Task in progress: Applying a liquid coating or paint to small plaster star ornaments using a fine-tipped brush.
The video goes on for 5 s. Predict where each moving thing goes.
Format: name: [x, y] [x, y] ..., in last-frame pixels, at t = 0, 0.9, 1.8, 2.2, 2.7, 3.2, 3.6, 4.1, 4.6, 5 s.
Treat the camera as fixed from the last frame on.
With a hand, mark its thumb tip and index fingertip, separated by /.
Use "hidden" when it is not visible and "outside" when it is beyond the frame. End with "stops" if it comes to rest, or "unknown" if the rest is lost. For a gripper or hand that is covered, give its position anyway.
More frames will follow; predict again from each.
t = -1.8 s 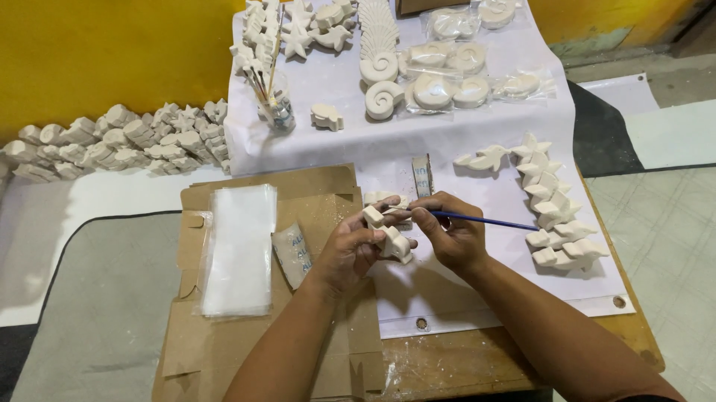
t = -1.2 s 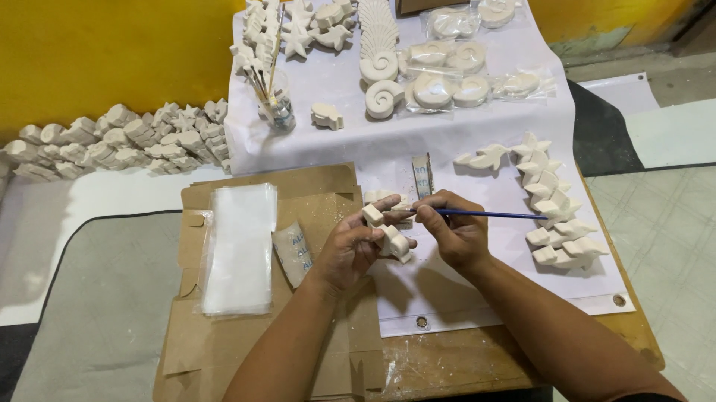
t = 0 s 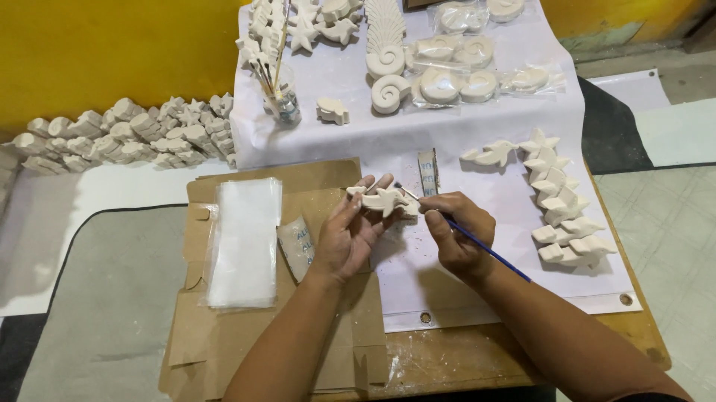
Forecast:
blue-handled paintbrush: [463, 231] [443, 260] [440, 255] [449, 260] [448, 258] [453, 262] [444, 257] [435, 262] [426, 261] [473, 240]
left hand: [355, 196]/[369, 179] [360, 197]/[367, 189] [377, 205]/[364, 193] [376, 205]/[364, 195] [374, 202]/[362, 192] [360, 196]/[357, 189] [357, 193]/[368, 179] [347, 195]/[372, 177] [342, 198]/[375, 175] [364, 202]/[366, 177]
right hand: [429, 208]/[420, 205] [407, 236]/[399, 231] [412, 223]/[407, 219] [413, 228]/[408, 226] [415, 225]/[409, 225] [416, 231]/[410, 230] [407, 232]/[401, 228] [400, 241]/[392, 237] [389, 243]/[383, 235] [436, 218]/[421, 214]

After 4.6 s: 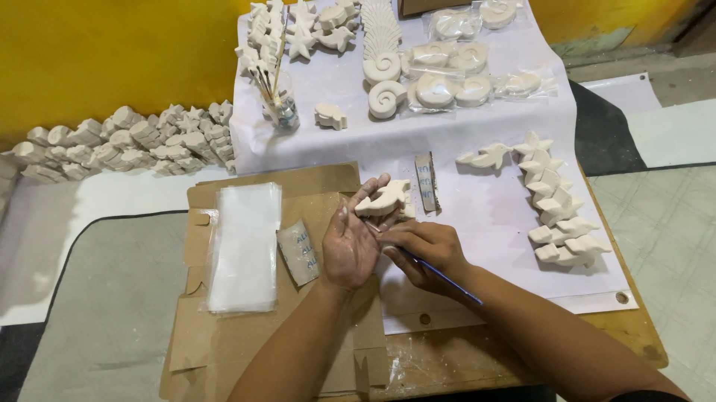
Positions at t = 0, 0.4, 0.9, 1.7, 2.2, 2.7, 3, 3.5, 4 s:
white plaster dolphin: [385, 199] [378, 197] [377, 201] [375, 208] [383, 214] stops
blue-handled paintbrush: [423, 262] [469, 242] [465, 230] [484, 223] [484, 205] [482, 203] [478, 237] [460, 242] [452, 241]
left hand: [340, 202]/[372, 179] [362, 206]/[363, 181] [358, 204]/[360, 181] [370, 212]/[357, 178] [381, 224]/[362, 178] [382, 221]/[362, 178] [376, 213]/[358, 174] [381, 221]/[357, 174] [386, 225]/[361, 173]
right hand: [387, 245]/[380, 238] [432, 220]/[418, 217] [430, 206]/[418, 207] [452, 206]/[429, 211] [458, 192]/[438, 205] [451, 188]/[432, 197] [443, 211]/[428, 212] [421, 228]/[410, 233] [418, 223]/[405, 225]

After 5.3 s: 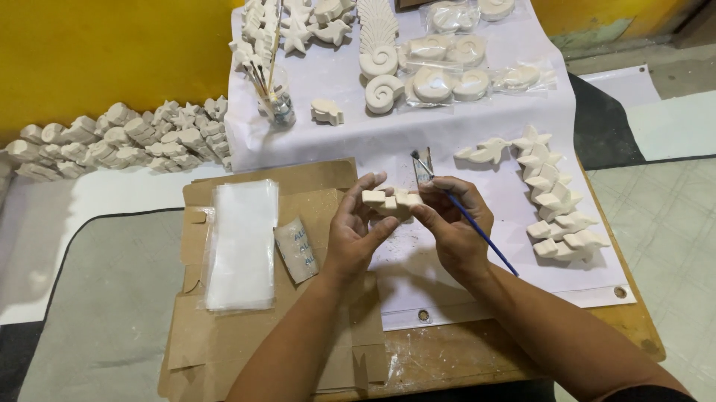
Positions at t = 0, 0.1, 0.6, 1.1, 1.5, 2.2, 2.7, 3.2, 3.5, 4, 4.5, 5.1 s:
white plaster dolphin: [392, 201] [391, 203] [384, 203] [392, 211] [392, 219] [381, 211] [373, 215] [367, 220] [365, 221] [365, 220] [366, 224] [371, 226]
blue-handled paintbrush: [464, 213] [463, 216] [486, 199] [485, 192] [472, 199] [479, 209] [462, 209] [459, 216] [459, 215] [465, 215] [453, 230] [443, 240]
left hand: [398, 224]/[373, 175] [398, 223]/[385, 186] [378, 212]/[375, 180] [382, 217]/[384, 188] [379, 206]/[388, 187] [370, 203]/[385, 191] [363, 202]/[389, 192] [361, 204]/[391, 194] [360, 206]/[391, 195] [358, 199]/[386, 201] [355, 197]/[393, 195] [362, 205]/[399, 196]
right hand: [415, 207]/[434, 182] [411, 210]/[431, 187] [454, 189]/[434, 188] [442, 186]/[427, 195] [428, 199]/[416, 205] [437, 196]/[422, 202] [420, 201]/[407, 205] [420, 199]/[407, 199] [420, 200]/[406, 199] [419, 202]/[406, 202] [407, 225]/[396, 230] [390, 243]/[377, 245]

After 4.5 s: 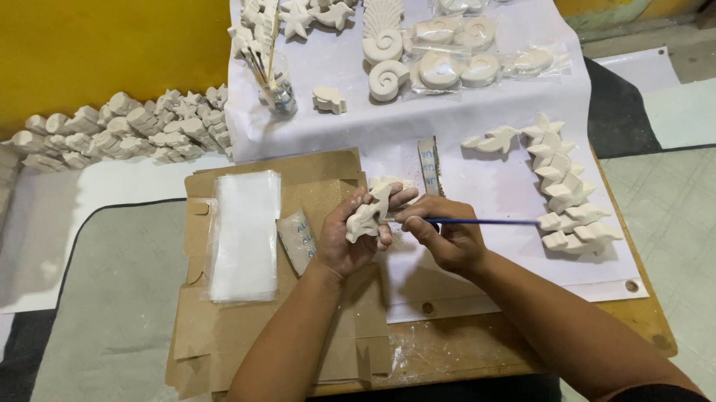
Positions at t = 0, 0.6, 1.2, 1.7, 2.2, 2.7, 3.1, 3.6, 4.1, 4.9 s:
white plaster dolphin: [368, 216] [373, 217] [371, 217] [373, 220] [367, 213] [374, 197] [390, 186] [397, 185] [380, 198] [390, 192]
blue-handled paintbrush: [456, 221] [444, 233] [449, 219] [464, 219] [478, 207] [414, 226] [448, 206] [455, 207] [435, 225] [444, 212]
left hand: [357, 188]/[396, 185] [364, 196]/[402, 186] [363, 198]/[398, 186] [363, 200]/[400, 186] [348, 190]/[390, 181] [356, 191]/[366, 182] [352, 188]/[372, 179] [337, 189]/[351, 189] [407, 211]/[374, 187] [370, 199]/[375, 177]
right hand: [409, 216]/[398, 222] [392, 235]/[378, 237] [402, 223]/[392, 222] [421, 204]/[408, 204] [447, 183]/[427, 183] [380, 228]/[397, 190] [414, 186]/[420, 168] [418, 184]/[426, 166] [404, 208]/[409, 191] [423, 181]/[421, 171]

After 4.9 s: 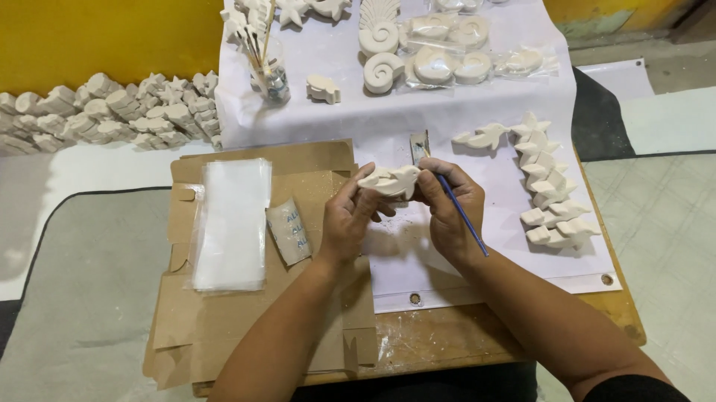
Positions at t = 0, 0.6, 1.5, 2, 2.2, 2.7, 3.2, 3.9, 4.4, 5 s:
white plaster dolphin: [390, 182] [375, 177] [395, 196] [471, 156] [487, 159] [484, 157] [482, 160] [486, 161] [493, 158] [493, 158]
blue-handled paintbrush: [452, 199] [451, 198] [432, 240] stops
narrow folded sandpaper strip: [420, 152] [420, 152] [420, 152] [420, 152] [420, 152] [420, 152] [420, 152] [420, 152] [430, 165] [375, 141]
left hand: [372, 187]/[375, 167] [359, 182]/[363, 179] [392, 195]/[396, 198] [385, 196]/[381, 172] [383, 193]/[377, 170] [384, 191]/[379, 168] [384, 191]/[379, 168] [378, 186]/[377, 169] [372, 183]/[370, 196] [346, 175]/[335, 157]
right hand: [424, 172]/[421, 162] [406, 183]/[410, 163] [404, 213]/[405, 178] [475, 166]/[479, 141] [497, 172]/[499, 147] [496, 167]/[495, 143] [494, 168]/[493, 145] [487, 167]/[487, 141] [432, 181]/[448, 175] [402, 131]/[402, 127]

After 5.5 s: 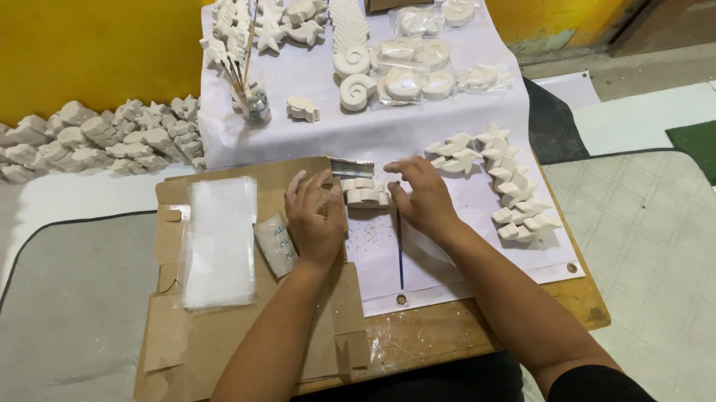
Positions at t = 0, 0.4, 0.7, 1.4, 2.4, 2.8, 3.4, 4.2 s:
blue-handled paintbrush: [399, 234] [399, 234] [409, 227] [412, 206] [434, 204] [428, 220] hidden hidden
white plaster fish: [366, 198] [367, 192] [368, 193] [364, 193] [363, 188] [359, 191] [356, 191] [352, 202]
left hand: [337, 184]/[333, 175] [375, 207]/[352, 181] [365, 206]/[355, 184] [374, 204]/[340, 186] [364, 197]/[340, 187] [362, 188]/[351, 183] [335, 182]/[344, 167] [330, 182]/[350, 165]
right hand: [390, 184]/[386, 169] [395, 206]/[408, 198] [404, 208]/[404, 200] [397, 196]/[405, 184] [379, 201]/[390, 169] [377, 199]/[377, 195] [360, 231]/[364, 178] [372, 212]/[371, 175]

